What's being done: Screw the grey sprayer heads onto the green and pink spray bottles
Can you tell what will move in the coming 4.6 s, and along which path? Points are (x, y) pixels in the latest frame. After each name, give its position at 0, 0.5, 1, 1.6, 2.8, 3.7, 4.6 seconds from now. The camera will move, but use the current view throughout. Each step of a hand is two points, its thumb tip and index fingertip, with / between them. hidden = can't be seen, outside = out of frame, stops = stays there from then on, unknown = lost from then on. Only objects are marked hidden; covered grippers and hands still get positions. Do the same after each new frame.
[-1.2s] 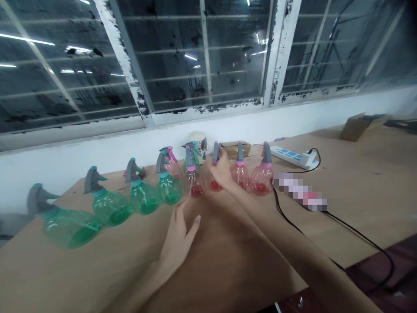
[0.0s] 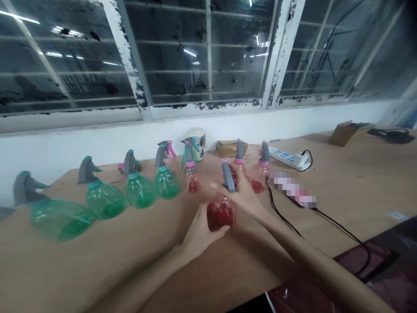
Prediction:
right hand: (218, 187)/(225, 164) (224, 180)/(227, 174) (224, 178)/(226, 178) (224, 184)/(224, 176) (223, 181)/(226, 182) (223, 183)/(225, 173) (222, 181)/(224, 180)

